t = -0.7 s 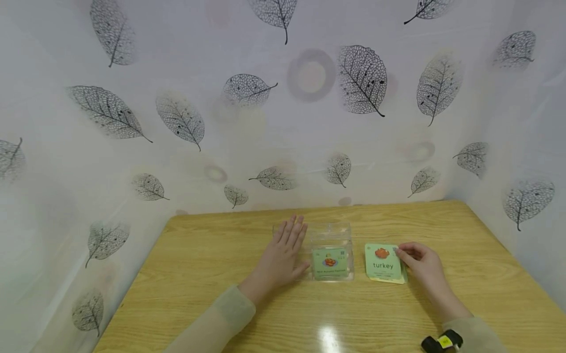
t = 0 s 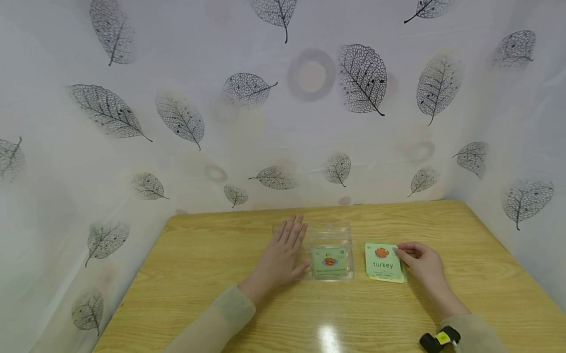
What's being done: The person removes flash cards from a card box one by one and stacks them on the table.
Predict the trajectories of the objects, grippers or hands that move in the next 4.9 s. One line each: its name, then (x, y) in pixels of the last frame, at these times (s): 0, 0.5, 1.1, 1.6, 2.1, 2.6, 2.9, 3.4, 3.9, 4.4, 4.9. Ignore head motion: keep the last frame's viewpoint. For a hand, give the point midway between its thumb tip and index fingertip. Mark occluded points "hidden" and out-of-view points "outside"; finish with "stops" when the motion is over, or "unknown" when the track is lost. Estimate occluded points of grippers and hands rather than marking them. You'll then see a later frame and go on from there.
right hand: (397, 247) (399, 247) (401, 245) (401, 243) (397, 243) (391, 242) (388, 240) (382, 240) (375, 241) (369, 242) (362, 246)

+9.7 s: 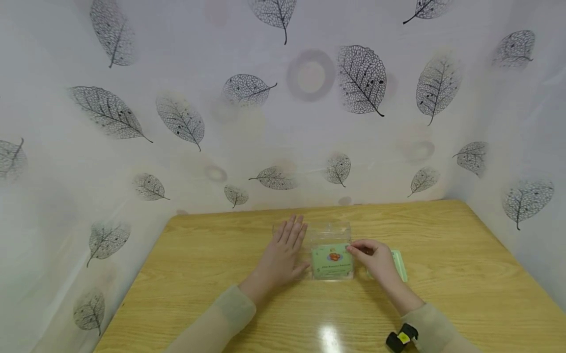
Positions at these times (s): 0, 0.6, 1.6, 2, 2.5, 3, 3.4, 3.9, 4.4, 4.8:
green Mid-Autumn Festival flash card: (334, 258) (335, 256) (340, 253) (344, 252) (351, 252) (356, 252) (359, 253) (365, 253) (370, 253) (375, 253)
right hand: (349, 248) (349, 245) (355, 243) (358, 242) (363, 240) (369, 240) (372, 240) (378, 240) (384, 240) (389, 240)

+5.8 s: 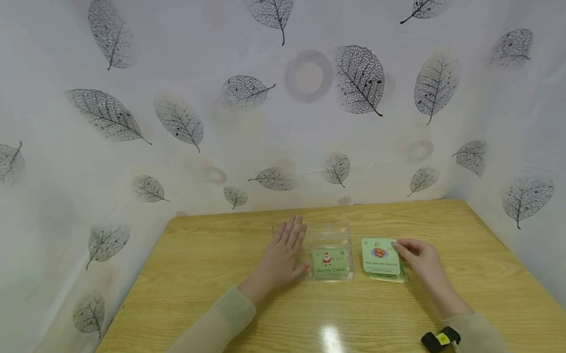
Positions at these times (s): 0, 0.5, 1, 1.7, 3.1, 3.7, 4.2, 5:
green Mid-Autumn Festival flash card: (380, 256) (381, 259) (382, 259) (382, 260) (380, 268) stops

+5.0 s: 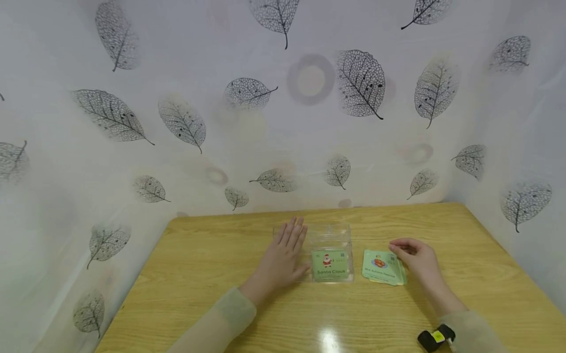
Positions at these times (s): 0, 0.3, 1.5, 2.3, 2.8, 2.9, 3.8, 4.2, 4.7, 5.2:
right hand: (391, 244) (387, 245) (367, 251) (356, 255) (351, 259) (350, 259) (347, 256) stops

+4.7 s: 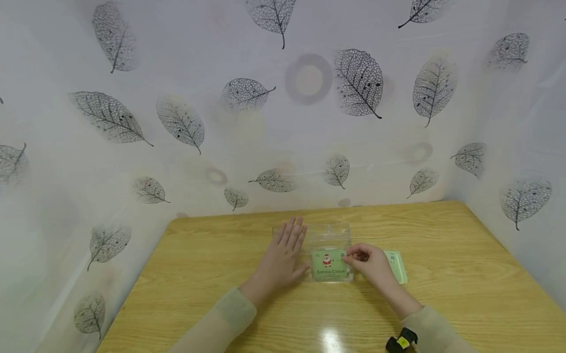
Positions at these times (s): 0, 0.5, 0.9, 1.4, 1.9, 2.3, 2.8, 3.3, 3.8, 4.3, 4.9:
green Santa Claus flash card: (330, 265) (330, 264) (330, 263) (332, 262) (333, 261) (334, 261) (334, 259) (335, 257) (336, 254) (340, 254) (345, 255)
right hand: (345, 258) (344, 258) (345, 258) (346, 255) (347, 254) (348, 252) (349, 251) (350, 249) (351, 246) (354, 246) (359, 247)

